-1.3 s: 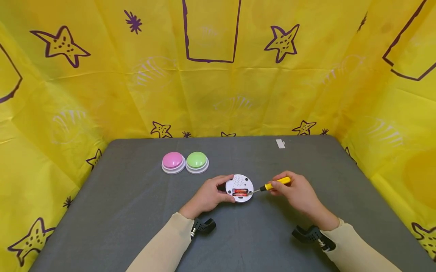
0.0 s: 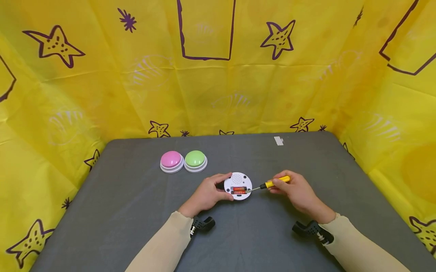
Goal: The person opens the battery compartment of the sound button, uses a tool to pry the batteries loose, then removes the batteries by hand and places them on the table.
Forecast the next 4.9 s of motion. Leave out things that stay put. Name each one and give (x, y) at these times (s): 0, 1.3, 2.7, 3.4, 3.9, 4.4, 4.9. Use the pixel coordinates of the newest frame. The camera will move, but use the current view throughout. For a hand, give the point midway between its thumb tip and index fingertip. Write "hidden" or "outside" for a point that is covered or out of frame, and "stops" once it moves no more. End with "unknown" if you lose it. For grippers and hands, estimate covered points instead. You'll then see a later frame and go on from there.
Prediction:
yellow screwdriver: (271, 183) (276, 180) (330, 167) (346, 178) stops
right hand: (270, 182) (279, 178) (330, 164) (344, 177) (346, 177) (356, 149) (307, 149)

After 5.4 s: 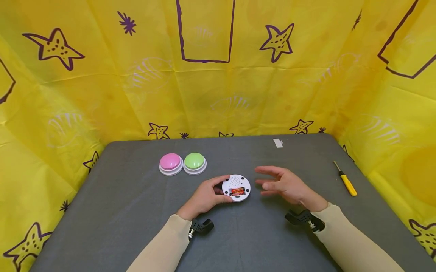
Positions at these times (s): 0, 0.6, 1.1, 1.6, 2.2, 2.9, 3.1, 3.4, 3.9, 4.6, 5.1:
red-orange battery: (238, 190) (238, 190) (238, 190) (238, 191) (249, 184) (281, 160) (296, 150) (303, 144) (299, 143) stops
right hand: (258, 178) (242, 190) (241, 191) (242, 193) (250, 180) (280, 157) (294, 148) (302, 141) (298, 141) stops

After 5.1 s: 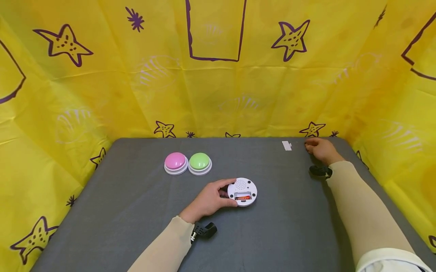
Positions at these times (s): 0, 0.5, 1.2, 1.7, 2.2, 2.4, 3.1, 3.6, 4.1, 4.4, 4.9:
red-orange battery: (243, 198) (243, 198) (243, 198) (243, 198) (243, 198) (243, 198) (244, 199) (244, 199) (249, 192) (255, 183) (262, 181)
right hand: (306, 144) (312, 139) (274, 166) (252, 189) (244, 197) (242, 199) (243, 202) (243, 203) (248, 195) (256, 187) (264, 181)

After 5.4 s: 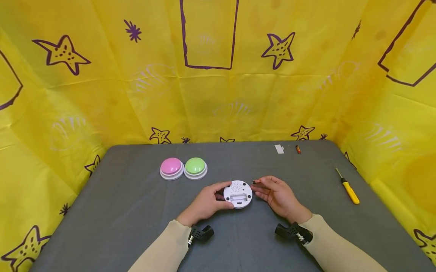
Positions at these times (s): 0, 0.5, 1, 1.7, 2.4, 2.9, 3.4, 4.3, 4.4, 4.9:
red-orange battery: (257, 181) (260, 182) (293, 158) (308, 148) stops
right hand: (259, 181) (258, 177) (291, 155) (308, 146) (304, 147) (307, 148) (314, 138) (249, 193) (248, 194) (244, 196)

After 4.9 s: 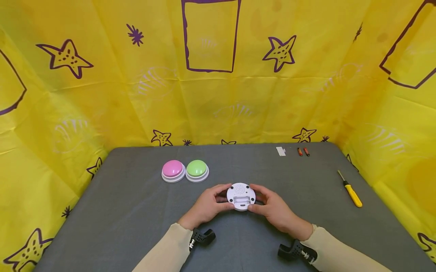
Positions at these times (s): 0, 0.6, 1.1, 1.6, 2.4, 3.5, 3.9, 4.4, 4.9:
white round sound button: (241, 196) (243, 193) (246, 165) (242, 150) stops
left hand: (232, 197) (234, 192) (235, 165) (233, 150) (232, 149) (227, 157) (197, 170) stops
right hand: (246, 198) (248, 193) (250, 166) (246, 151) (247, 149) (261, 148) (245, 161) (210, 167) (203, 171)

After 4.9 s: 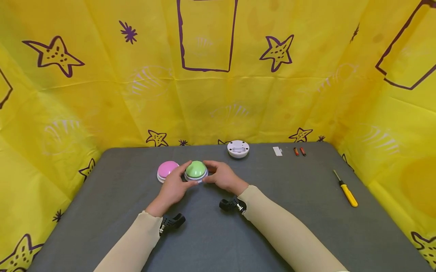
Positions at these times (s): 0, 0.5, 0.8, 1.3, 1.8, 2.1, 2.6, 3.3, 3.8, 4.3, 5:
green sound button with white base: (196, 172) (200, 175) (201, 176) (210, 174) (227, 179) (233, 180) (239, 178) (242, 185) (240, 190) stops
left hand: (191, 172) (193, 178) (194, 177) (204, 176) (221, 178) (225, 178) (229, 181) (233, 187) (235, 192) (231, 189) (233, 195)
right hand: (199, 172) (200, 175) (202, 175) (212, 173) (230, 181) (236, 182) (242, 178) (244, 179) (242, 186) (243, 193) (243, 196)

